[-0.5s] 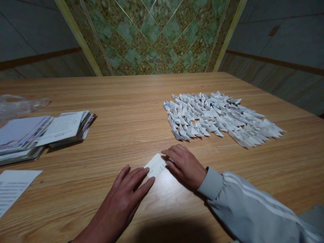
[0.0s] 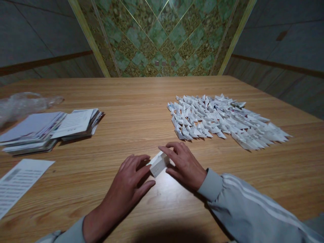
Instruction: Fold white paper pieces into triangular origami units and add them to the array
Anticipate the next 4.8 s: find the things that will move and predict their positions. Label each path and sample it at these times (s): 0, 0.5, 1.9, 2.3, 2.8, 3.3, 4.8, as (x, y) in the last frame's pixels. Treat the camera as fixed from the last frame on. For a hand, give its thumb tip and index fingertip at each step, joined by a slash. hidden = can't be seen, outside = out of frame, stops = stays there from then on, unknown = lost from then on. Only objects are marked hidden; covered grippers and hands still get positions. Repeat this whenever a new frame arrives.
small white folded paper: (158, 163) (162, 170) (164, 163) (164, 163) (163, 163) (161, 163) (161, 160)
left hand: (153, 179)/(155, 169) (159, 184)/(161, 177) (162, 167)/(159, 170) (163, 167)/(157, 169) (164, 169)/(157, 163) (155, 164)/(150, 160) (157, 168)/(159, 166)
right hand: (166, 165)/(159, 151) (168, 169)/(168, 171) (171, 173)/(171, 174) (165, 175)/(171, 172) (164, 177)/(165, 168) (164, 174)/(163, 167) (167, 173)/(166, 167)

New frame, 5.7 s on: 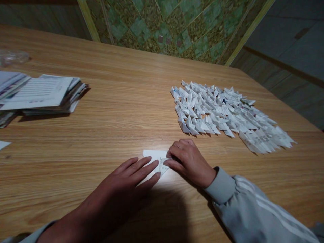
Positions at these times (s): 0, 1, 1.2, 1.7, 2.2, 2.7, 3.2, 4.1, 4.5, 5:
small white folded paper: (159, 162) (159, 161) (159, 161) (156, 161) (156, 161) (161, 166) (161, 168) (162, 170) stops
left hand: (142, 186)/(158, 177) (143, 191)/(161, 175) (146, 195)/(161, 176) (145, 196)/(160, 177) (149, 189)/(155, 167) (157, 168)/(153, 162) (158, 170)/(154, 165) (156, 171)/(160, 161) (156, 167)/(161, 162) (155, 171)/(161, 169)
right hand: (162, 162)/(170, 160) (164, 158)/(168, 155) (170, 151)/(171, 151) (160, 171)/(156, 165) (162, 169)/(161, 164) (164, 165)/(166, 154) (165, 166)/(169, 159) (167, 167)/(169, 160) (167, 164)/(168, 166) (168, 168)/(170, 170)

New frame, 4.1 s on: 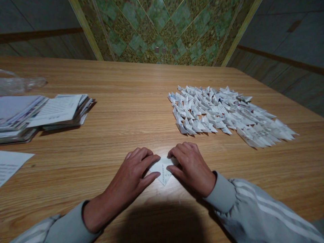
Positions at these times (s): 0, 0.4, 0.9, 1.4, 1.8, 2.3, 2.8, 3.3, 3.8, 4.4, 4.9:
small white folded paper: (163, 169) (163, 171) (163, 171) (162, 170) (162, 170) (163, 171) (163, 172) (163, 163) stops
left hand: (158, 171)/(161, 162) (157, 167)/(161, 163) (156, 171)/(162, 169) (152, 173)/(160, 167) (135, 177)/(148, 169) (159, 170)/(158, 165) (159, 170)/(162, 165) (159, 170)/(155, 173) (156, 167)/(154, 171) (153, 166)/(148, 170) (152, 166)/(145, 168)
right hand: (168, 167)/(169, 160) (167, 164)/(169, 165) (168, 168)/(171, 170) (168, 176)/(169, 171) (174, 175)/(179, 174) (172, 165)/(177, 167) (165, 167)/(167, 167) (169, 160)/(171, 165) (171, 165)/(173, 167) (170, 163)/(175, 163) (170, 163)/(174, 161)

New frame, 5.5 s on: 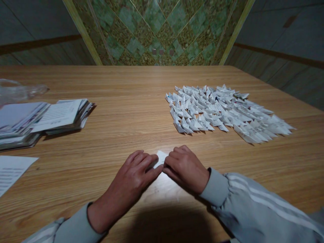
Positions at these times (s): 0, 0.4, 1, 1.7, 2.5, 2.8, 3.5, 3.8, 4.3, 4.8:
small white folded paper: (160, 159) (159, 161) (163, 158) (158, 149) (153, 155) (154, 157) (157, 161) (158, 161) (155, 161) (157, 158)
left hand: (155, 173)/(164, 168) (148, 175)/(160, 169) (158, 167)/(159, 167) (152, 164)/(157, 165) (158, 162)/(162, 146) (159, 165)/(162, 150) (158, 167)/(160, 147) (162, 166)/(159, 142) (152, 162)/(152, 146) (149, 159)/(152, 158)
right hand: (162, 168)/(168, 168) (168, 163)/(171, 166) (173, 160)/(174, 162) (166, 153)/(167, 156) (160, 164)/(160, 163) (160, 166)/(159, 162) (161, 165)/(155, 157) (161, 166)/(152, 154) (166, 162)/(157, 157) (167, 160)/(160, 159)

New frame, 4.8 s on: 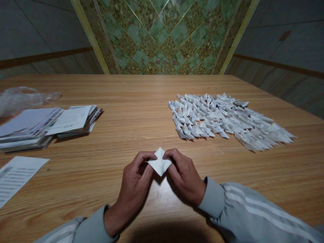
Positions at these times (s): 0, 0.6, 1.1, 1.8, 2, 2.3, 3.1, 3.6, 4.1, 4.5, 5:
small white folded paper: (160, 163) (159, 169) (162, 166) (169, 163) (167, 163) (164, 160) (163, 159) (165, 162) (167, 163) (163, 169) (156, 167)
left hand: (153, 163)/(156, 162) (153, 165)/(156, 166) (158, 162)/(158, 166) (167, 168)/(158, 171) (167, 168)/(159, 167) (162, 164)/(158, 166) (162, 163)/(156, 165) (160, 167)/(155, 167) (159, 167)/(157, 171) (161, 165)/(159, 171) (156, 158)/(155, 163)
right hand: (169, 165)/(163, 163) (160, 166)/(162, 158) (163, 162)/(166, 161) (169, 153)/(171, 159) (168, 154)/(170, 160) (168, 158)/(167, 150) (161, 169)/(163, 169) (165, 167)/(164, 147) (163, 166)/(164, 159) (163, 162)/(167, 167) (161, 163)/(165, 167)

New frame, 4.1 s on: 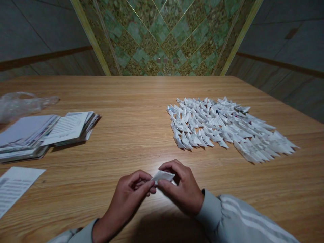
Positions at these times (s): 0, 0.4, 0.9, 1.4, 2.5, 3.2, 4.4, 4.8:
small white folded paper: (163, 178) (158, 185) (151, 183) (158, 183) (159, 177) (159, 179) stops
left hand: (155, 181)/(153, 185) (156, 180)/(154, 186) (151, 173)/(150, 178) (157, 180)/(156, 185) (154, 179)/(156, 175) (161, 193)/(158, 181) (156, 181)/(153, 182) (154, 176)/(153, 178)
right hand: (158, 181)/(159, 173) (158, 178)/(163, 183) (156, 179)/(161, 181) (158, 180)/(163, 179) (164, 174)/(169, 178) (163, 180)/(165, 183) (167, 176)/(168, 180) (166, 173)/(170, 174)

